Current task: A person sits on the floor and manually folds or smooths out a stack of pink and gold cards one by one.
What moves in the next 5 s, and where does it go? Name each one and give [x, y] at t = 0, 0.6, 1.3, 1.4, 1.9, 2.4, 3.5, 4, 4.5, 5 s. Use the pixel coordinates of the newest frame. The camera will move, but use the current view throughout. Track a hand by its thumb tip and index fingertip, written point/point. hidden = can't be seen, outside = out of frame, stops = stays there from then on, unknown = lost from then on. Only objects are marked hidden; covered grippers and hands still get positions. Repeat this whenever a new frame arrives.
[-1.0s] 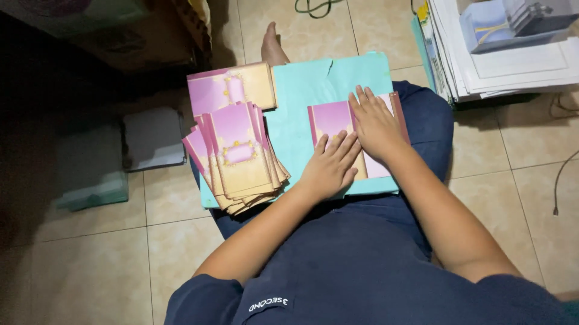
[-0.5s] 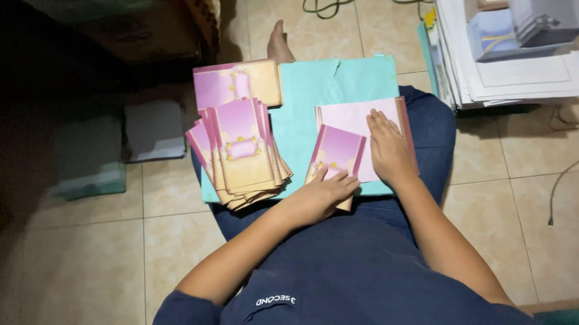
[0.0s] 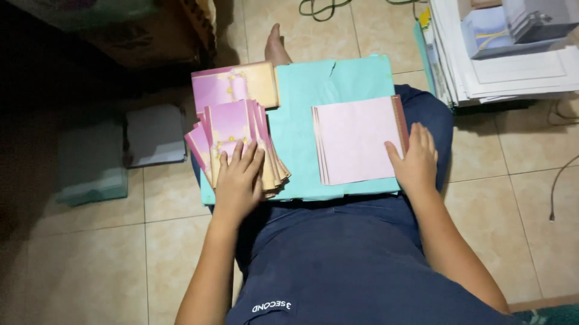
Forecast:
pink and gold card: [363, 140] [363, 143] [339, 147] [339, 146] [338, 144] [338, 148] [331, 171] [237, 150] stops
pink and gold card: hidden hidden [372, 137] [372, 137] [372, 137] [372, 137] [372, 137] [364, 140] [336, 150] [323, 151]
left hand: [260, 176]/[265, 146] [346, 151]/[349, 127] [353, 140]/[353, 113] [353, 139]/[354, 112] [349, 138]/[348, 109] [350, 139]/[347, 111] [338, 204]/[353, 184] [272, 181]/[274, 154] [305, 124]/[297, 97] [331, 134]/[325, 113]
right hand: [387, 144]/[413, 126] [421, 148]/[378, 136] [366, 164]/[355, 143] [369, 159]/[356, 136] [370, 163]/[360, 137] [368, 169]/[361, 143] [395, 125]/[402, 109] [385, 149]/[411, 126] [341, 197]/[340, 155] [346, 154]/[336, 133]

